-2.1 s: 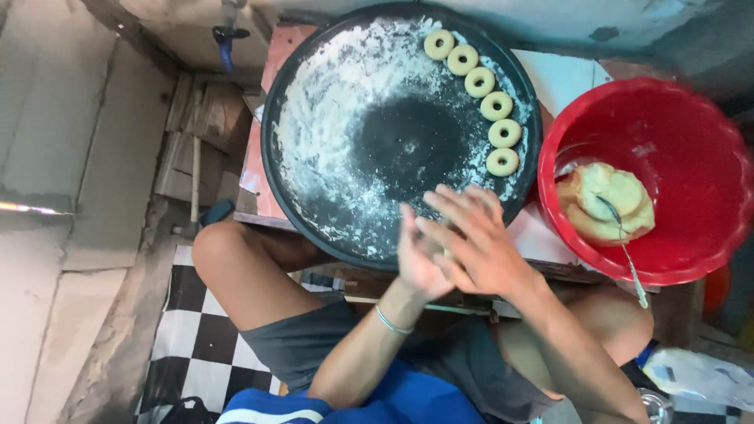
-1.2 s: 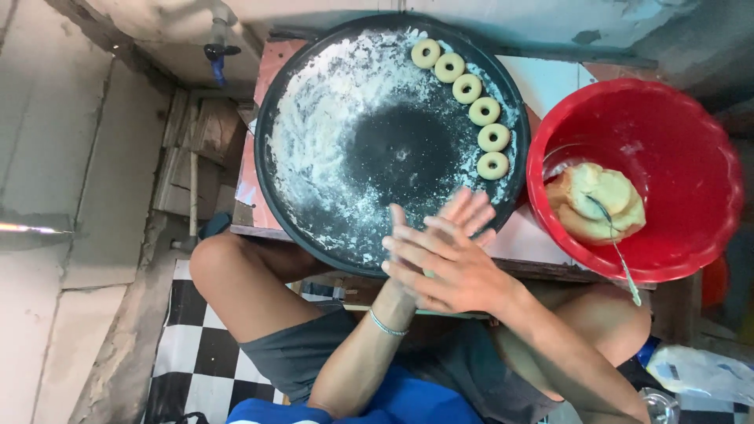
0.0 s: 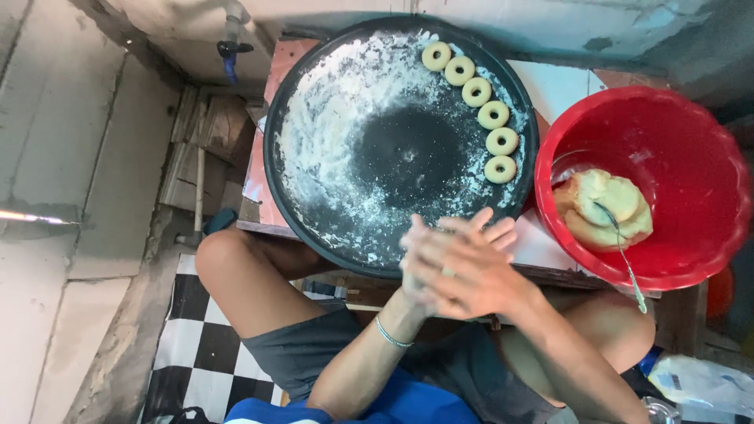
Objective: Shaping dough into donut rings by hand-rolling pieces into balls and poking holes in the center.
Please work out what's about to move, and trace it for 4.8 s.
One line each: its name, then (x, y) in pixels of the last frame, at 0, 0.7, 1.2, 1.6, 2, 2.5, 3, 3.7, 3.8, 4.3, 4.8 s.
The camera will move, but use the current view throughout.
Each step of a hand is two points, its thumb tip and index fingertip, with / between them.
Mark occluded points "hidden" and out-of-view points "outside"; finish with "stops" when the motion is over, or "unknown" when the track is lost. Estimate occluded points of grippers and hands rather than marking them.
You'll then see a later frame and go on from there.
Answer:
small dough piece: (448, 269) (443, 265) (450, 263) (449, 265) (451, 263) (445, 259) (410, 240) (411, 243) (411, 244) (413, 243) (348, 228)
left hand: (427, 231)/(423, 227) (398, 201)/(472, 181) (437, 206)/(475, 187) (385, 212)/(460, 197) (408, 221)/(433, 211) (395, 198)/(471, 187) (354, 197)/(427, 170) (348, 205)/(426, 172) (349, 206)/(426, 173) (351, 204)/(425, 174) (287, 208)/(340, 172)
right hand: (425, 285)/(408, 255) (425, 284)/(413, 256) (430, 269)/(412, 243) (433, 275)/(409, 246) (431, 272)/(411, 241) (432, 275)/(415, 229) (442, 264)/(421, 251) (435, 260)/(416, 253) (434, 259)/(415, 252) (437, 256)/(412, 251) (400, 193)/(385, 172)

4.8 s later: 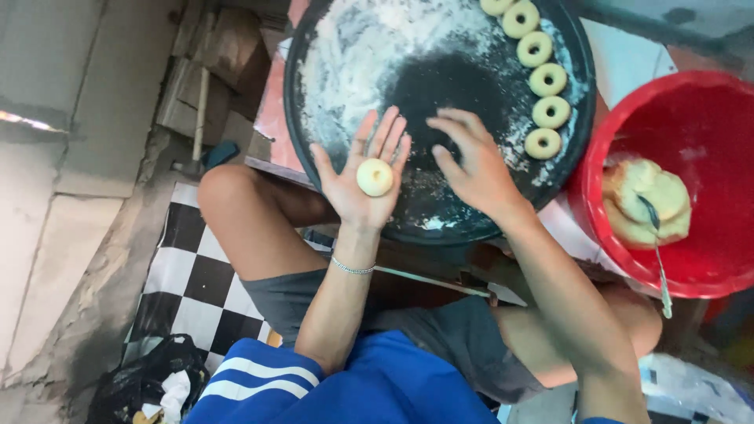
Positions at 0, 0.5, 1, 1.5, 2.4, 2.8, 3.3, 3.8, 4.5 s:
small dough piece: (375, 177) (349, 175) (349, 175) (414, 186) (431, 195) (435, 199) (443, 201) (430, 192) (440, 199)
left hand: (311, 143)/(375, 111) (285, 142)/(343, 107) (286, 142)/(344, 108) (351, 141)/(423, 111) (368, 151)/(445, 121) (370, 153)/(452, 126) (371, 154)/(456, 124) (366, 148)/(444, 116) (442, 261)/(469, 142)
right hand: (441, 146)/(428, 119) (335, 43)/(338, 8) (346, 71)/(333, 43) (432, 221)/(424, 186) (437, 233)/(435, 201) (438, 232)/(438, 206) (453, 228)/(447, 212) (466, 221)/(455, 199) (493, 204)/(440, 198)

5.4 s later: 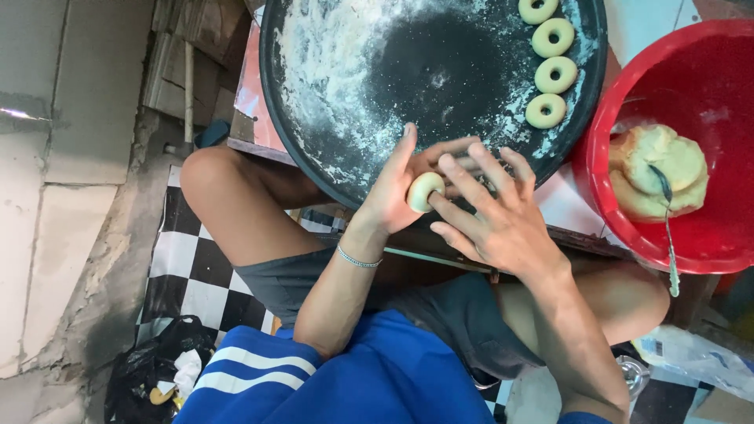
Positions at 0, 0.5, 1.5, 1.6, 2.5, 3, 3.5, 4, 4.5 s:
left hand: (403, 130)/(475, 136) (367, 137)/(456, 109) (380, 132)/(477, 138) (375, 134)/(472, 134) (392, 135)/(473, 127) (398, 215)/(448, 119) (402, 130)/(474, 138) (406, 220)/(447, 120) (385, 134)/(467, 135)
right hand: (431, 226)/(433, 203) (439, 211)/(430, 192) (423, 230)/(431, 201) (420, 227)/(431, 202) (425, 236)/(434, 199) (475, 201)/(428, 188) (424, 239)/(430, 200) (451, 210)/(426, 190) (414, 239)/(428, 203)

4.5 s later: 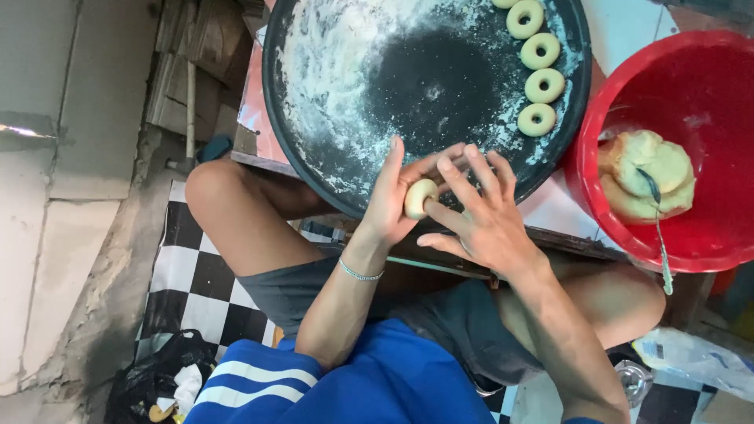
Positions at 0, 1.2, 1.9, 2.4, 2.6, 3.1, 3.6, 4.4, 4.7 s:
small dough piece: (421, 198) (407, 183) (320, 176) (332, 182) (346, 181) (415, 194) (409, 196) (409, 192) (421, 186)
left hand: (384, 144)/(462, 145) (364, 131)/(433, 129) (256, 145)/(319, 109) (268, 143)/(339, 113) (284, 139)/(363, 110) (351, 144)/(447, 125) (346, 157)/(435, 124) (340, 149)/(433, 119) (354, 149)/(443, 122)
right hand: (414, 245)/(426, 210) (439, 209)/(425, 174) (294, 81)/(292, 40) (328, 62)/(361, 11) (407, 180)/(395, 138) (407, 231)/(414, 198) (403, 224)/(413, 199) (392, 232)/(411, 202) (402, 214)/(424, 195)

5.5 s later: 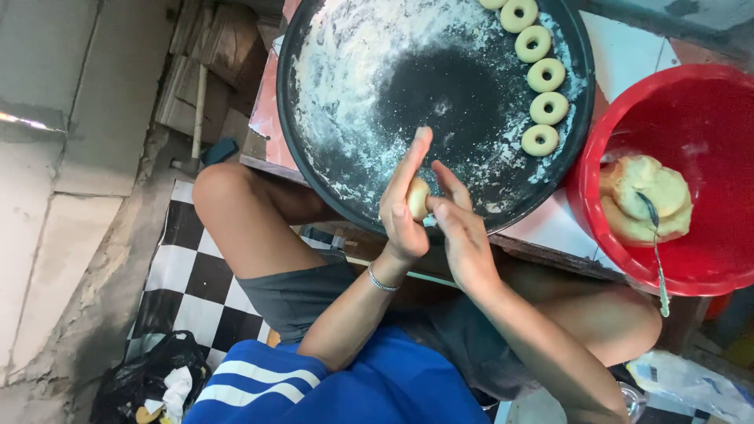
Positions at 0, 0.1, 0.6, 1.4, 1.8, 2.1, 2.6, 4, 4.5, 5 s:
small dough piece: (418, 199) (420, 198) (425, 205) (433, 197) (440, 194) (433, 200) (432, 208) (441, 201) (432, 199) (437, 205)
left hand: (393, 198)/(423, 138) (392, 173)/(432, 131) (370, 169)/(450, 135) (407, 177)/(465, 146) (400, 150)/(469, 139) (387, 150)/(468, 147) (372, 151)/(462, 127) (417, 155)/(470, 144) (397, 153)/(463, 143) (410, 166)/(467, 151)
right hand: (438, 211)/(417, 205) (443, 208)/(420, 202) (423, 239)/(426, 218) (431, 229)/(430, 202) (430, 240)/(443, 206) (426, 243)/(437, 211) (418, 249)/(435, 217) (417, 231)/(443, 207) (432, 245)/(435, 210) (417, 233)/(438, 211)

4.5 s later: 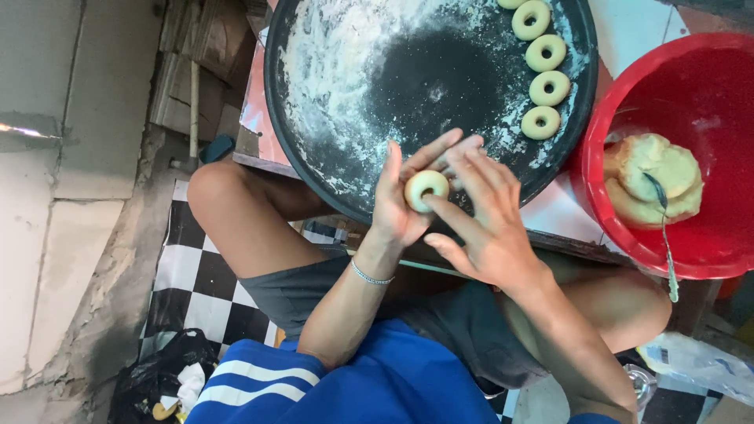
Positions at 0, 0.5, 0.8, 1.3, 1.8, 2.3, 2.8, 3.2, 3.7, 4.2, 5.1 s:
small dough piece: (426, 191) (433, 197) (433, 202) (433, 205) (435, 197) (437, 192) (428, 187) (425, 185) (419, 188) (424, 193) (434, 188)
left hand: (388, 144)/(458, 130) (402, 157)/(462, 138) (398, 165)/(465, 139) (394, 165)/(467, 138) (401, 159)/(467, 135) (393, 150)/(464, 132) (397, 144)/(457, 133) (385, 143)/(452, 135) (379, 144)/(447, 134) (384, 145)/(455, 139) (405, 153)/(455, 126)
right hand: (427, 239)/(430, 202) (412, 226)/(434, 202) (414, 230)/(431, 206) (420, 231)/(433, 208) (419, 236)/(434, 205) (422, 229)/(441, 201) (421, 228)/(436, 194) (425, 242)/(426, 201) (409, 247)/(409, 189) (424, 235)/(424, 166) (445, 194)/(452, 153)

